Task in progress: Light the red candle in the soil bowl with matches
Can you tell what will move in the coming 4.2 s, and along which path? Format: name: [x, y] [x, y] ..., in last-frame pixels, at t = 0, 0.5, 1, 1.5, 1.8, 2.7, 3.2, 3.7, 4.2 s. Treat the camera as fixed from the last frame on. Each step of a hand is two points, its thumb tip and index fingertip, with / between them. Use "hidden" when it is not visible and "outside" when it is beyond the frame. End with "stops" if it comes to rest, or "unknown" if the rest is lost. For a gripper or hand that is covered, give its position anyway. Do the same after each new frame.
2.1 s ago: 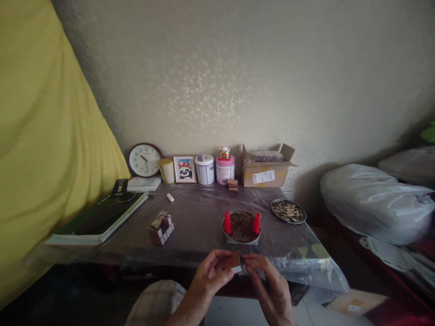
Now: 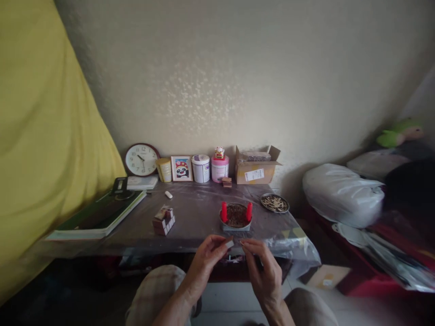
right hand: [247, 251]/[242, 249] [244, 251]/[239, 248] [245, 251]/[241, 248] [252, 253]/[249, 250] [252, 241]/[247, 240] [247, 250]/[242, 247] stops

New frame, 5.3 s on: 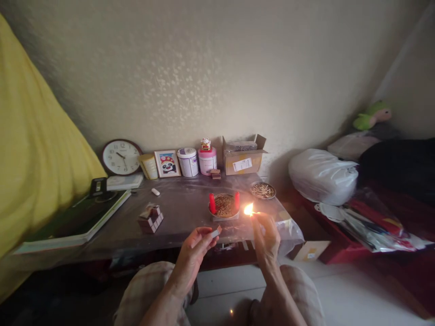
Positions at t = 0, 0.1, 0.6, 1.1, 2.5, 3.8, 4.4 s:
wooden matchstick: [254, 213] [254, 213] [248, 210] [245, 206] [240, 194] [241, 193] [298, 177]
right hand: [255, 218]/[251, 220] [256, 217]/[252, 219] [253, 214]/[252, 213] [249, 209]/[250, 210] [244, 196]/[243, 199] [246, 196]/[245, 198] [291, 182]/[286, 190]

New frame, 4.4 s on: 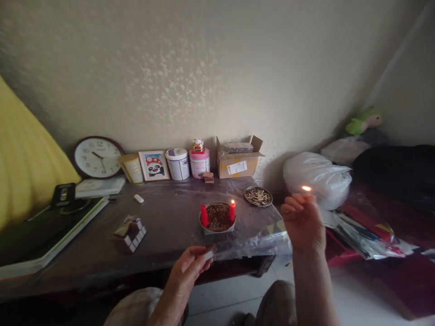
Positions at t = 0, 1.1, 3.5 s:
small brown and white matchbox: [210, 253] [213, 254] [217, 271]
wooden matchstick: [307, 191] [311, 205] hidden
left hand: [205, 254]/[208, 252] [206, 253]/[209, 253] [217, 275]/[215, 264]
right hand: [298, 197]/[292, 205] [314, 214]/[313, 220] [221, 283]/[217, 270]

